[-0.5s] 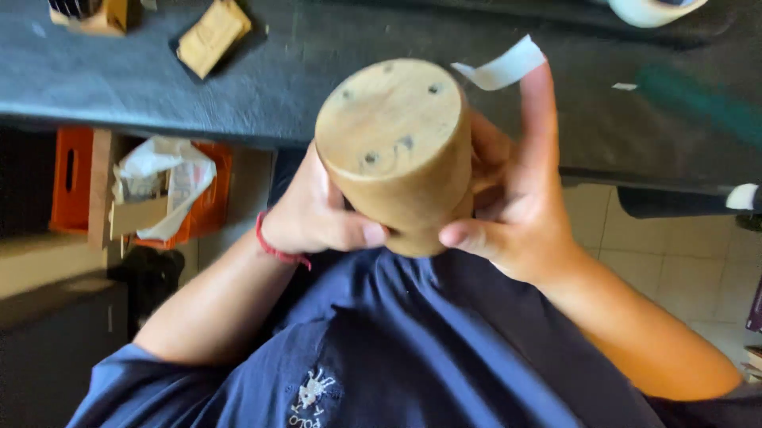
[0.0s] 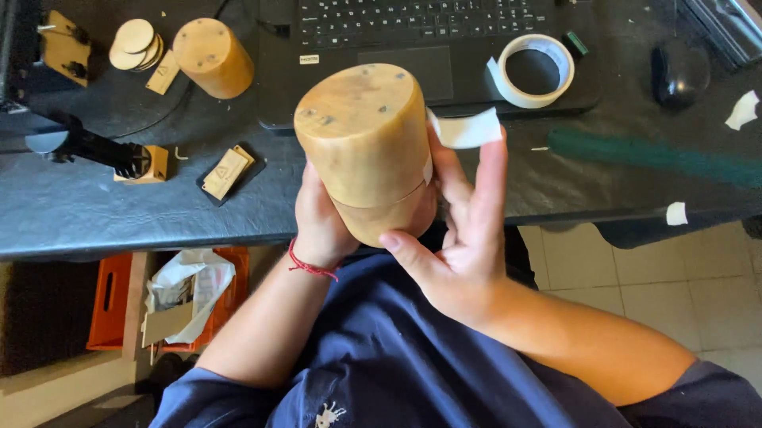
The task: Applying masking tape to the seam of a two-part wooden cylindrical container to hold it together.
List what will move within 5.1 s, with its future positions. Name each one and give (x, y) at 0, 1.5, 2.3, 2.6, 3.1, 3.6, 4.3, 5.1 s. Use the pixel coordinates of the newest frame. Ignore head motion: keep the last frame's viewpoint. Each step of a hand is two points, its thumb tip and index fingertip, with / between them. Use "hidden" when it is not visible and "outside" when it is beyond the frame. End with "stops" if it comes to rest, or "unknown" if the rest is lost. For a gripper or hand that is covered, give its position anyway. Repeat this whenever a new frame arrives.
two-part wooden cylindrical container: (369, 152) (428, 153) (412, 156) (407, 160) (404, 163) (414, 156) (406, 162) (406, 155)
strip of white masking tape: (466, 128) (525, 116) (442, 71) (405, 51) (411, 46) (415, 38) (438, 60) (473, 144)
left hand: (322, 146)/(351, 116) (432, 222)/(393, 123) (365, 199)/(366, 148) (361, 200)/(368, 154) (356, 183)/(384, 150) (366, 131)/(404, 131) (413, 218)/(378, 136) (420, 201)/(375, 143)
right hand: (391, 233)/(498, 140) (478, 192)/(554, 119) (391, 152)/(466, 37) (393, 135)/(440, 48) (377, 139)/(469, 39) (388, 130)/(452, 37) (441, 130)/(464, 58) (491, 211)/(491, 146)

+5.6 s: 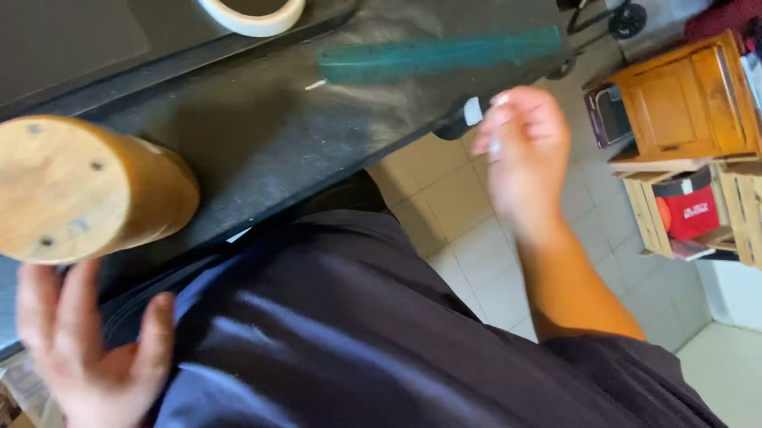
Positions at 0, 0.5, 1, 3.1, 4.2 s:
two-part wooden cylindrical container: (89, 190) (89, 190) (89, 190) (16, 173) (78, 238)
strip of white masking tape: (497, 125) (494, 105) (498, 99) hidden hidden
left hand: (161, 300)/(81, 259) (80, 287)/(24, 258) (81, 284)/(43, 240) (101, 217)/outside outside
right hand: (498, 108)/(502, 105) (497, 86)/(562, 45) (519, 102)/(556, 91) (526, 99)/(528, 93) (166, 315)/(145, 112)

